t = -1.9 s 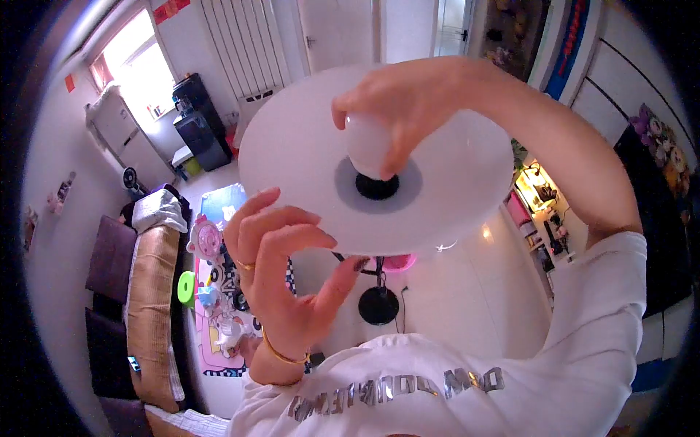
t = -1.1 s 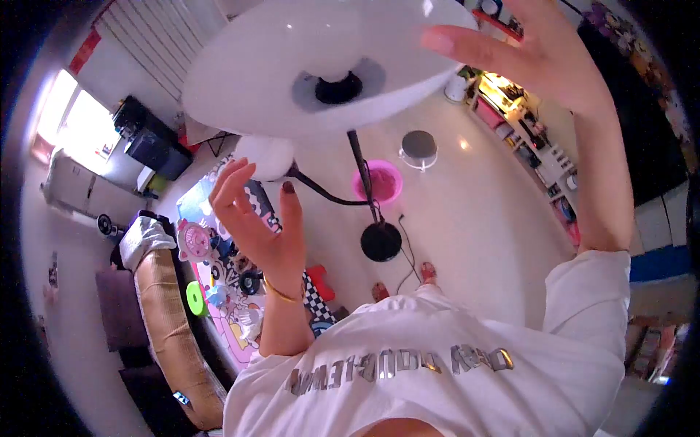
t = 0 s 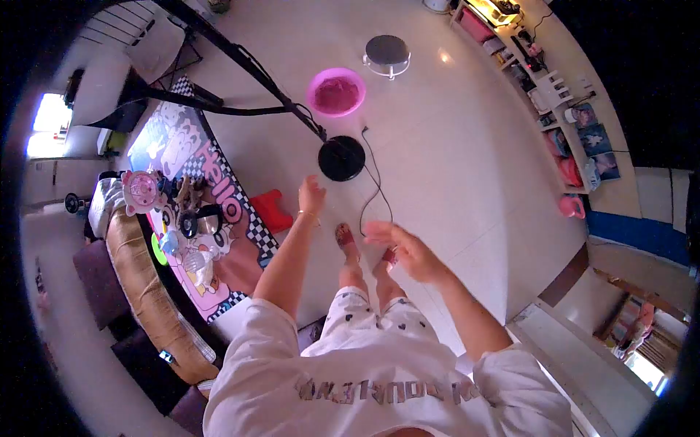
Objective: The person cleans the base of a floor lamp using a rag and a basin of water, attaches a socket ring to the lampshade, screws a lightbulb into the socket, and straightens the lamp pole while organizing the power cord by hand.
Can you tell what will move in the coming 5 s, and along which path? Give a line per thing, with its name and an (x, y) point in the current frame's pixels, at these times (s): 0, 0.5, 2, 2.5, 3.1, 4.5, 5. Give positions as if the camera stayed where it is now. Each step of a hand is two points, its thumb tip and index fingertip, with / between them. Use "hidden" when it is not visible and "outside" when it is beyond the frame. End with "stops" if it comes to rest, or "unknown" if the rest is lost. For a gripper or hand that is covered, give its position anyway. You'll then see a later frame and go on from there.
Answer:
black power cord: (380, 191) (380, 191) (376, 191) (370, 231) (352, 205) (324, 153) (218, 77)
left hand: (323, 189)/(316, 177) (335, 154)/(331, 145) (350, 289)/(358, 285) (215, 284)/(241, 329) (137, 244)/(139, 255) (149, 292)/(138, 271) (61, 169)/(58, 164)
right hand: (397, 253)/(371, 226) (375, 264)/(358, 242) (374, 145)/(319, 167) (359, 272)/(341, 309) (418, 292)/(416, 296) (198, 323)/(214, 275) (72, 204)/(107, 213)

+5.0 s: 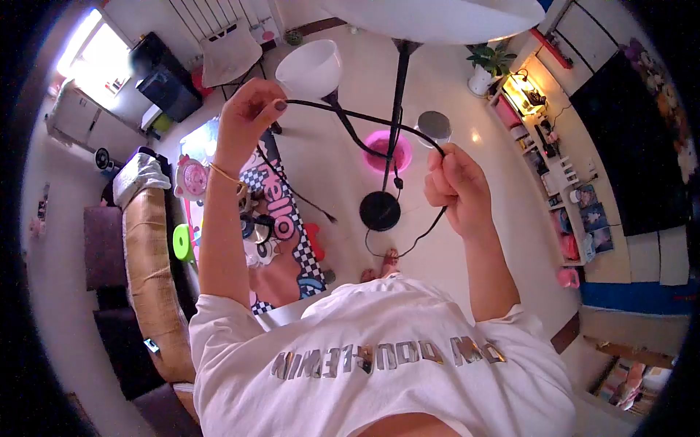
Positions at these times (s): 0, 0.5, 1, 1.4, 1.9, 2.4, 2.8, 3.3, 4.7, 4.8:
black floor lamp with white shades: (392, 147) (392, 147) (392, 147) (392, 147) (392, 147) (393, 146) (396, 150) (430, 143) (627, 286) (630, 293)
black power cord: (366, 117) (391, 59) (374, 101) (391, 143) (411, 203) (412, 177) (395, 192) (431, 181) (604, 304) (607, 310)
left hand: (282, 103)/(279, 97) (271, 40)/(278, 30) (333, 113)/(341, 107) (359, 156)/(368, 148) (373, 172)/(381, 159) (397, 162)/(397, 154) (398, 163)/(401, 157) (425, 163)/(424, 157) (613, 289)/(616, 289) (616, 295)/(619, 295)
right hand: (455, 155)/(430, 167) (425, 84)/(409, 93) (388, 158)/(386, 158) (393, 178)/(393, 178) (393, 145)/(413, 129) (386, 106)/(386, 118) (401, 116)/(400, 123) (448, 109)/(449, 111) (653, 280)/(648, 281) (655, 288)/(650, 290)

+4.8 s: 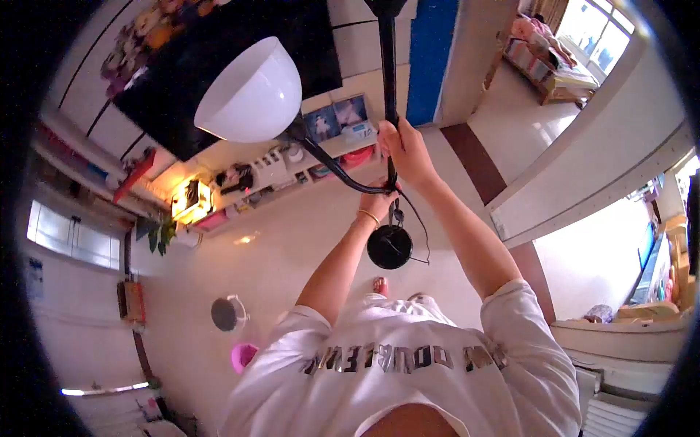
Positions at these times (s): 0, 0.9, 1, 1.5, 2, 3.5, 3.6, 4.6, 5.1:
black floor lamp with white shades: (392, 175) (464, 89) (464, 86) (452, 71) (436, 66) (426, 64) (426, 65) (430, 68) (431, 69)
black power cord: (417, 216) (489, 110) (488, 105) (475, 89) (459, 71) (448, 65) stops
left hand: (396, 193)/(396, 188) (472, 93)/(472, 91) (472, 89)/(471, 87) (459, 70)/(458, 68) (447, 63)/(446, 60) (438, 51)/(434, 49) (435, 50)/(432, 48) (429, 34)/(424, 31) (428, 29)/(421, 24)
right hand: (383, 123)/(387, 135) (477, 39)/(475, 42) (474, 36)/(472, 39) (460, 21)/(458, 23) (446, 22)/(446, 24) (438, 22)/(439, 24) stops

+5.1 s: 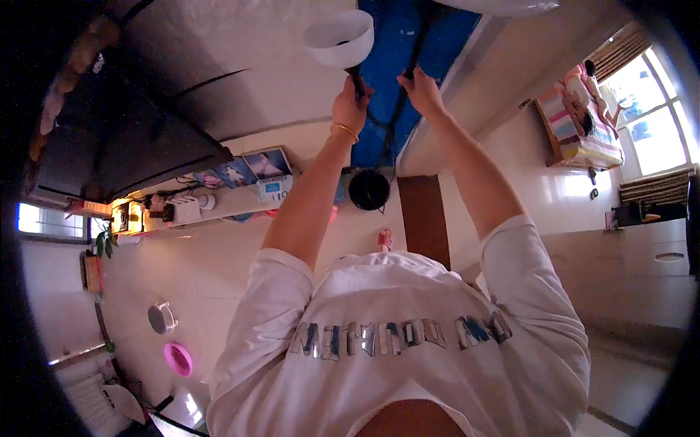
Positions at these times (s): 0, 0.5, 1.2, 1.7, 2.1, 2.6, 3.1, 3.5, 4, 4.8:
black floor lamp with white shades: (392, 125) (409, 152) stops
pink kettlebell: (332, 213) (332, 213) (332, 213) (332, 213) (319, 210) (322, 211) (341, 199) (358, 181) (370, 174) (367, 174)
left hand: (367, 96)/(356, 82) (352, 113)/(336, 94) (324, 235)/(316, 224) (325, 222)/(320, 216) (326, 224)/(321, 217) (326, 217)/(321, 212) (333, 216)/(329, 210) (336, 214)/(333, 208) (341, 211)/(339, 206) (340, 223)/(337, 218)
right hand: (396, 77)/(408, 72) (407, 93)/(424, 81) (346, 215)/(343, 204) (328, 215)/(327, 201) (319, 217)/(318, 209) (320, 214)/(323, 210) (338, 195)/(342, 198) (362, 168)/(364, 171) (378, 160)/(380, 162) (355, 188)/(353, 191)

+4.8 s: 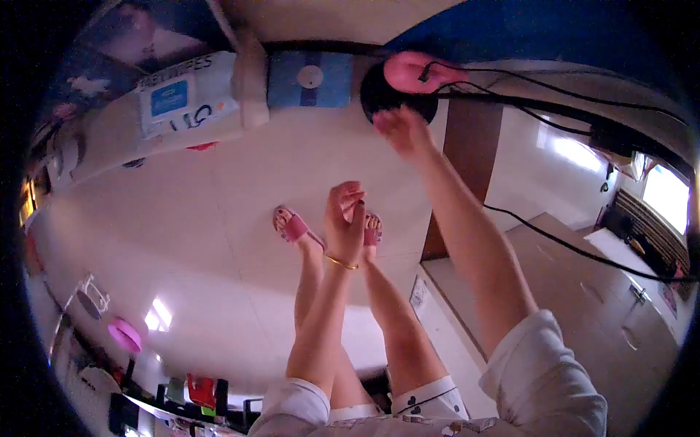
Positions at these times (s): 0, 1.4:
left hand: (359, 205)/(354, 189) outside

